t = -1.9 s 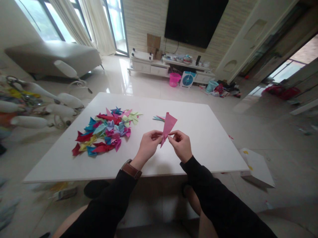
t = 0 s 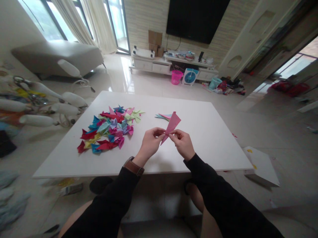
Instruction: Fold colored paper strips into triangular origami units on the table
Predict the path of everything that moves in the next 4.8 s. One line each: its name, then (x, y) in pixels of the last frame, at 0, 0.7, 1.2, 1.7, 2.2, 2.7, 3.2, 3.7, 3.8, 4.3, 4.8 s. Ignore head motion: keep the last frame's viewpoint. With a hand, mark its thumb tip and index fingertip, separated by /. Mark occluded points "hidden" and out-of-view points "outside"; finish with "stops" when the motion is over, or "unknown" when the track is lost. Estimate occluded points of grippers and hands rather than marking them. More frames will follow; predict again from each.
pink folded paper triangle: (172, 125) (171, 126) (171, 126) (172, 130) (171, 127) (176, 129) (178, 131) (178, 121) (177, 118) (169, 118) (168, 118)
left hand: (167, 135)/(166, 133) (169, 135)/(166, 133) (171, 136)/(164, 134) (173, 136)/(173, 134) (172, 137)/(172, 136) (171, 140)/(168, 136) (168, 135)/(168, 136) (154, 133)/(155, 131) (155, 136)/(156, 134) (160, 141)/(163, 138) (160, 137)/(164, 135)
right hand: (169, 134)/(170, 136) (172, 132)/(173, 134) (171, 132)/(173, 134) (171, 131)/(173, 132) (173, 130)/(179, 127) (176, 132)/(180, 130) (175, 129)/(180, 128) (178, 122)/(184, 123) (177, 118)/(182, 118) (170, 118)/(175, 115) (134, 129)/(132, 125)

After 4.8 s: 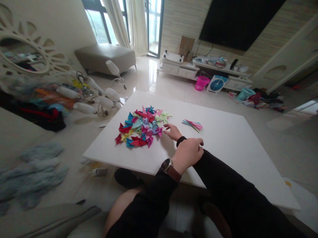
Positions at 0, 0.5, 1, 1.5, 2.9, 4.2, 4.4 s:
magenta paper crane: (160, 132) (165, 131) (194, 155) (187, 157) (183, 161) (187, 162) (187, 162)
magenta paper crane: (150, 140) (150, 140) (150, 140) (150, 140) (150, 140) (162, 140) (163, 140)
left hand: (200, 147)/(203, 146) (200, 147)/(204, 145) (189, 142)/(190, 141) (192, 141)/(192, 142) (191, 145)/(192, 145) (162, 149)/(157, 149) (166, 141)/(166, 142)
right hand: (164, 131)/(163, 127) (169, 130)/(167, 128) (198, 154)/(196, 152) (188, 157)/(187, 155) (181, 159)/(182, 157) (196, 158)/(194, 155) (197, 157)/(195, 154)

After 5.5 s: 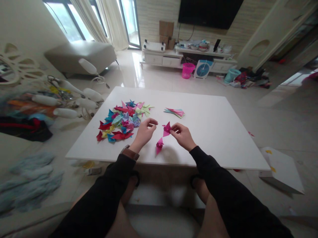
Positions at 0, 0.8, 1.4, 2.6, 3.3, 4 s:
magenta paper crane: (167, 130) (167, 127) (168, 128) (167, 131) (167, 131) (171, 145)
left hand: (156, 127)/(157, 124) (167, 133)/(165, 128) (167, 132)/(164, 127) (166, 132)/(166, 131) (166, 133)/(166, 131) (157, 136)/(158, 133)
right hand: (169, 130)/(171, 131) (169, 130)/(170, 128) (168, 130)/(169, 129) (166, 133)/(167, 132) (171, 129)/(171, 129) (172, 144)/(172, 145)

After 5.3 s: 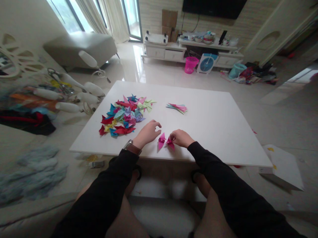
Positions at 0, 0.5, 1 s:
left hand: (160, 131)/(162, 129) (160, 131)/(162, 129) (145, 131)/(140, 126)
right hand: (171, 141)/(170, 141) (172, 140)/(172, 140) (179, 139)/(176, 137)

